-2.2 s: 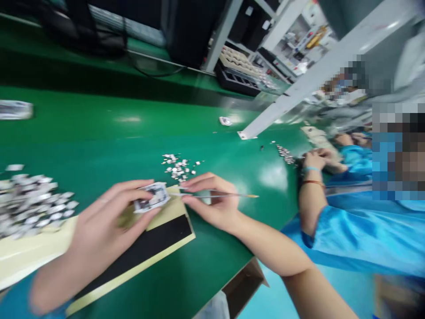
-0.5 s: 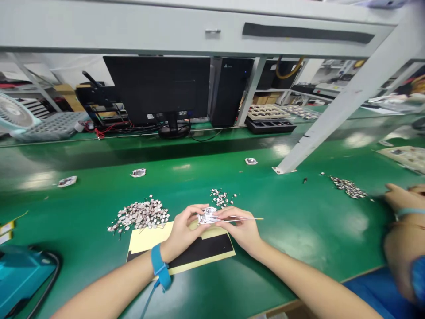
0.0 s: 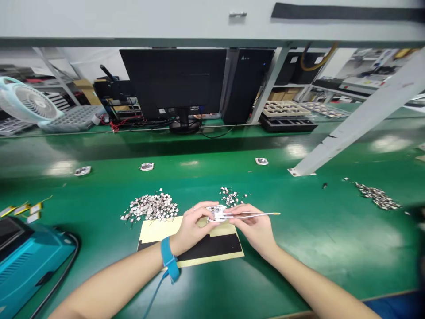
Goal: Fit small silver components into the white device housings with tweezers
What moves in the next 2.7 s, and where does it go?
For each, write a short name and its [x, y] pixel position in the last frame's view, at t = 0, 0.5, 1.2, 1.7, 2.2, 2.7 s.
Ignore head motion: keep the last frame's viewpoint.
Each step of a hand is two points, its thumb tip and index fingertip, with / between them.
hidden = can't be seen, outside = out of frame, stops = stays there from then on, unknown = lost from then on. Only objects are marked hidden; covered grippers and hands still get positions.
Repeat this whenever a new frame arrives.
metal tweezers with yellow end: [255, 214] [254, 213] [260, 221] [259, 227] stops
right hand: [228, 220]/[232, 215] [227, 222]/[231, 214] [230, 225]/[235, 221] [229, 229]/[231, 227] stops

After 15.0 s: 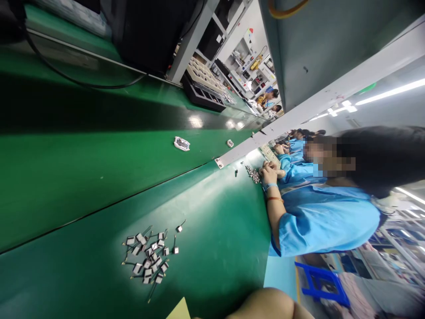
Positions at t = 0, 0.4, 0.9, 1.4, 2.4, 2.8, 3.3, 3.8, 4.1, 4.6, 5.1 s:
right hand: [281, 169]/[274, 169] [238, 284]/[226, 267] unknown

